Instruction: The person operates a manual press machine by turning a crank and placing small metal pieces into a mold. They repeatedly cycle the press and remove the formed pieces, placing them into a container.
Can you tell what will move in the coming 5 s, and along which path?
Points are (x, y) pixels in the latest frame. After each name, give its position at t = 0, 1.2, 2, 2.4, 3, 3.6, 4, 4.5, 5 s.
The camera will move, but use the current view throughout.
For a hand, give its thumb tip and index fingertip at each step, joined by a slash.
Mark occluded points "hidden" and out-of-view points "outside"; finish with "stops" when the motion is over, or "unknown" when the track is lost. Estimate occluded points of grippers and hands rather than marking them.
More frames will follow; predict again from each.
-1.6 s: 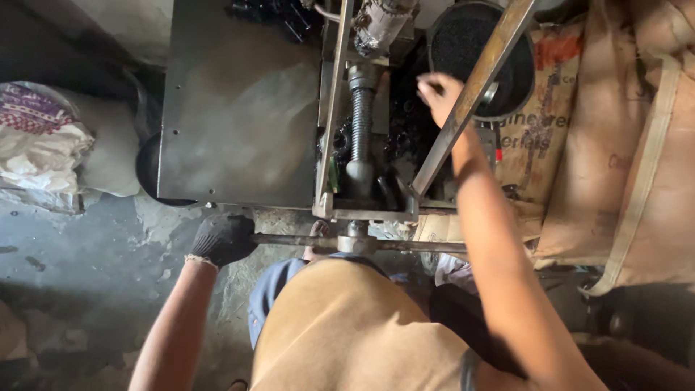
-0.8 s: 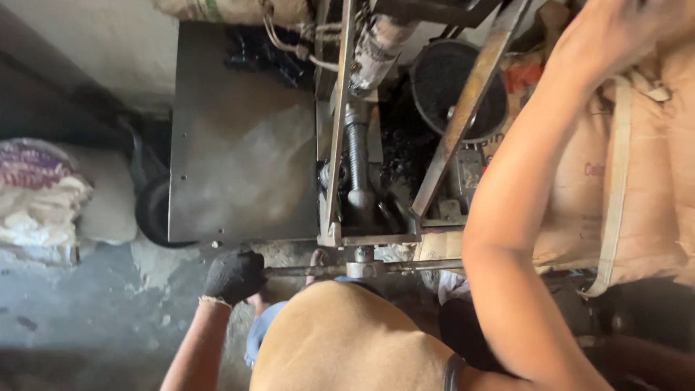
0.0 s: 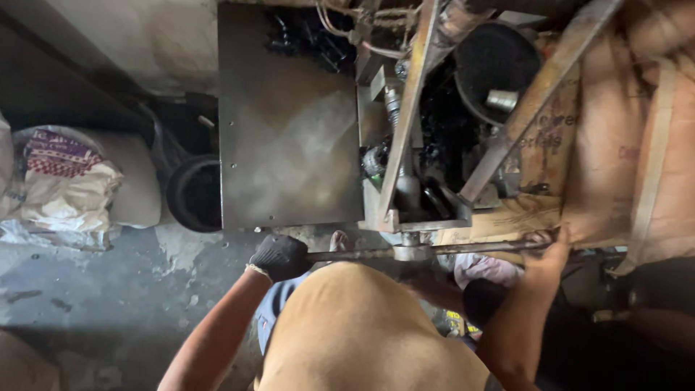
long steel crank bar on screw: (413, 252) (423, 250) (434, 254) (412, 257) stops
metal mold half with guide pins: (378, 85) (378, 85) (378, 85) (366, 85) (348, 99) (272, 183) (284, 175) (308, 178) (300, 181)
metal mold half with round cavities: (379, 77) (379, 77) (379, 77) (367, 77) (349, 88) (285, 180) (295, 174) (322, 181) (319, 178)
left hand: (311, 262)/(298, 262) (288, 229)/(292, 221) (300, 210)/(305, 202) (373, 101)/(355, 72) (349, 101)/(327, 77) (289, 202)/(262, 153) (295, 168)/(289, 142) (323, 198)/(329, 143) (310, 204)/(305, 149)
right hand: (565, 217)/(549, 222) (341, 253)/(345, 247) (651, 249)/(642, 253) (422, 72)/(423, 76) (439, 89)/(433, 87) (417, 187)/(422, 179) (418, 188)/(422, 184) (421, 181)/(424, 176) (425, 182)/(429, 175)

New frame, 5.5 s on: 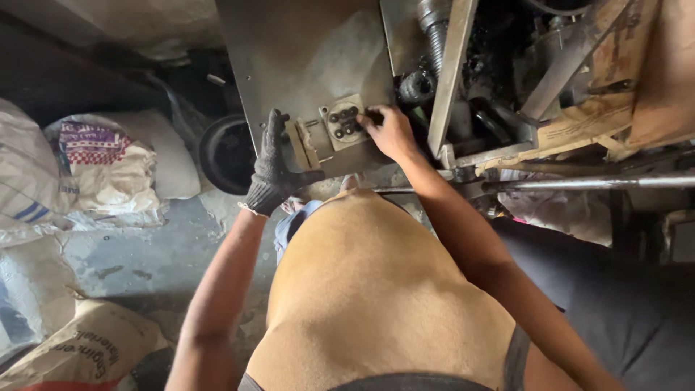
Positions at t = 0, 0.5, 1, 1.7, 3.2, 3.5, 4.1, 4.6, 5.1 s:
long steel crank bar on screw: (478, 189) (478, 189) (478, 189) (478, 189) (478, 189) (478, 189) (508, 171) (435, 192) (498, 172)
metal mold half with guide pins: (301, 146) (305, 149) (307, 149) (312, 137) (399, 5) (402, 5) outside stops
metal mold half with round cavities: (345, 123) (342, 127) (342, 129) (324, 138) outside outside outside stops
black molded plastic cluster: (345, 123) (331, 52) hidden hidden hidden hidden hidden hidden hidden
left hand: (322, 178)/(273, 113) (319, 186)/(276, 124) (322, 175)/(281, 128) (316, 175)/(297, 121) (394, 13)/(389, 11) (411, 5)/(402, 9) (352, 90)/(350, 70) (315, 164)/(314, 148) (357, 178)/(360, 161)
right hand: (358, 117)/(371, 108) (355, 42)/(353, 45) (376, 133)/(337, 99) (332, 152)/(333, 106) (482, 115)/(485, 107) (482, 112)/(482, 107) (564, 172)/(576, 155) (447, 185)/(455, 172) (656, 188)/(659, 161)

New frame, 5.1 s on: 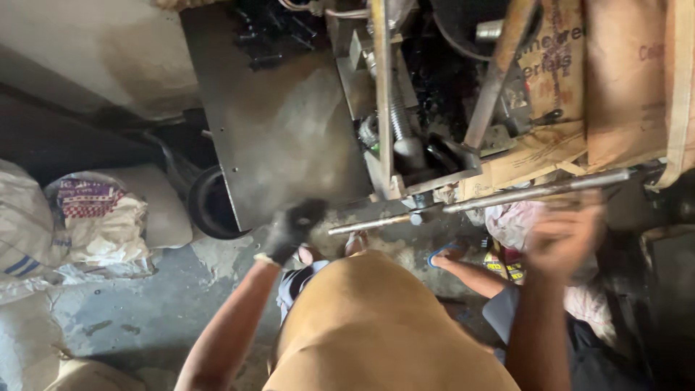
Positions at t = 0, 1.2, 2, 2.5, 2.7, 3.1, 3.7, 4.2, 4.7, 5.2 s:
long steel crank bar on screw: (451, 209) (419, 230) (412, 227) (397, 225) (398, 229) (404, 233) stops
left hand: (320, 221)/(324, 205) (319, 268)/(310, 263) (354, 244)/(351, 245) (347, 248)/(344, 248) (351, 255)/(346, 256) (367, 260)/(352, 260) stops
right hand: (584, 219)/(584, 193) (554, 174)/(545, 171) (569, 158)/(563, 154) (504, 115)/(502, 103) (503, 100)/(503, 90) (504, 96)/(504, 88) (508, 96)/(507, 89) (508, 94)/(507, 86) (510, 92)/(509, 84) (515, 92)/(513, 85)

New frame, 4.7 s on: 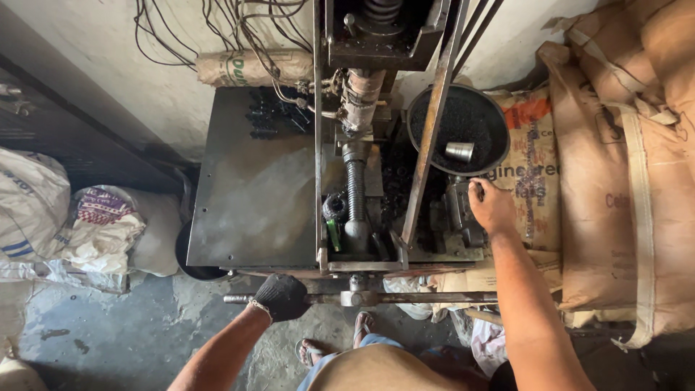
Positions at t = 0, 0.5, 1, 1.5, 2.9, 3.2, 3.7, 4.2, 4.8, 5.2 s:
long steel crank bar on screw: (359, 298) (360, 298) (365, 296) (367, 293) (379, 275) (380, 291) (384, 291) (389, 278) (400, 294) (399, 287)
left hand: (308, 301)/(296, 302) (308, 301)/(296, 303) (311, 301)/(298, 302) (309, 291)/(298, 293) (274, 279)/(267, 277) (274, 280)/(267, 280) (273, 281)/(270, 280) (274, 276)/(267, 274) (277, 286)/(272, 285) (314, 291)/(319, 275)
right hand: (471, 185)/(474, 180) (474, 187)/(476, 181) (478, 185)/(476, 181) (502, 178)/(499, 166) (504, 212)/(500, 194) (425, 140)/(424, 135) (424, 96)/(426, 91) (551, 153)/(561, 145) (572, 261)/(550, 270) (471, 264)/(452, 273)

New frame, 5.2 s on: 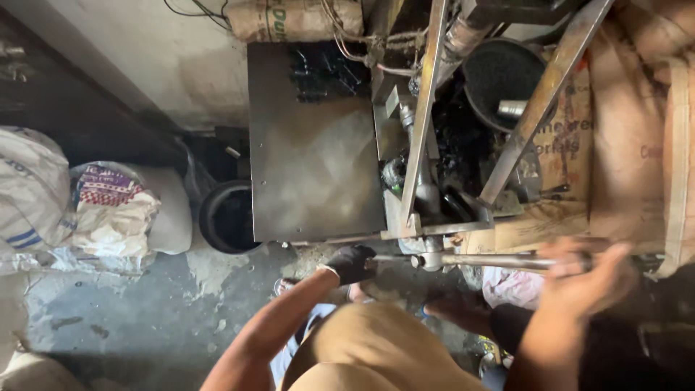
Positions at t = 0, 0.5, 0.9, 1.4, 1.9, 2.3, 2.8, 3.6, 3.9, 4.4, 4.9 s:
long steel crank bar on screw: (445, 261) (436, 259) (453, 264) (450, 259) (461, 263) (435, 264) (444, 257) (434, 256) stops
metal mold half with guide pins: (395, 101) (395, 101) (395, 101) (395, 101) (395, 101) (395, 101) (395, 101) (369, 128) (323, 168) (322, 181) (337, 185)
metal mold half with round cavities: (395, 95) (395, 95) (395, 95) (395, 95) (395, 95) (395, 95) (395, 95) (368, 117) (335, 170) (331, 187) (349, 186)
left hand: (374, 274)/(372, 257) (334, 230)/(336, 222) (323, 236)/(326, 226) (377, 164)/(375, 154) (344, 187)/(344, 179) (333, 198)/(334, 193) (359, 180)/(356, 169) (362, 130)/(347, 108) (329, 193)/(309, 161) (336, 179)/(323, 161) (349, 203)/(357, 153)
right hand: (624, 257)/(577, 260) (344, 284)/(352, 267) (348, 264)/(356, 256) (511, 136)/(514, 127) (639, 270)/(596, 237) (322, 274)/(324, 264) (462, 163)/(444, 165) (480, 111)/(452, 113) (446, 200)/(440, 192) (444, 194)/(444, 196) (442, 187)/(443, 191)

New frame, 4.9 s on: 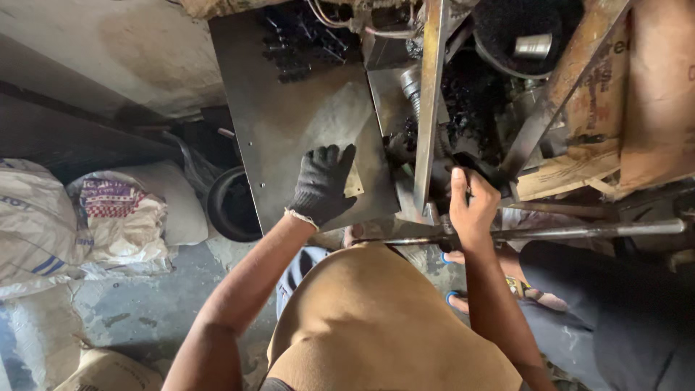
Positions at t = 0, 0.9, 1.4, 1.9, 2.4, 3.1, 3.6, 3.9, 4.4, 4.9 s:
long steel crank bar on screw: (454, 239) (454, 239) (454, 239) (454, 239) (454, 239) (454, 239) (454, 239) (454, 239) (473, 234) (437, 256)
metal mold half with guide pins: (338, 174) (288, 207) (286, 204) (286, 201) (284, 193) (342, 97) (374, 54) (388, 61) (383, 55) (390, 62)
metal mold half with round cavities: (351, 180) (328, 183) (323, 182) (322, 181) (306, 191) (356, 104) (378, 65) (391, 71) (385, 64) (397, 69)
black molded plastic cluster: hidden (330, 180) (301, 66) (286, 64) stops
left hand: (355, 199)/(353, 141) (310, 235)/(255, 181) (308, 235)/(262, 180) (306, 223)/(263, 183) (293, 221)/(274, 168) (360, 118)/(337, 102) (372, 87)/(344, 39) (393, 81)/(357, 52) (374, 67)/(366, 61) (373, 67)/(366, 61)
right hand: (458, 169)/(459, 170) (341, 172)/(351, 167) (342, 75)/(343, 86) (353, 181)/(315, 154) (312, 216)/(291, 167) (450, 168)/(462, 152) (443, 174)/(452, 163) (440, 174)/(447, 163) (554, 221)/(586, 224) (426, 323)/(429, 299)

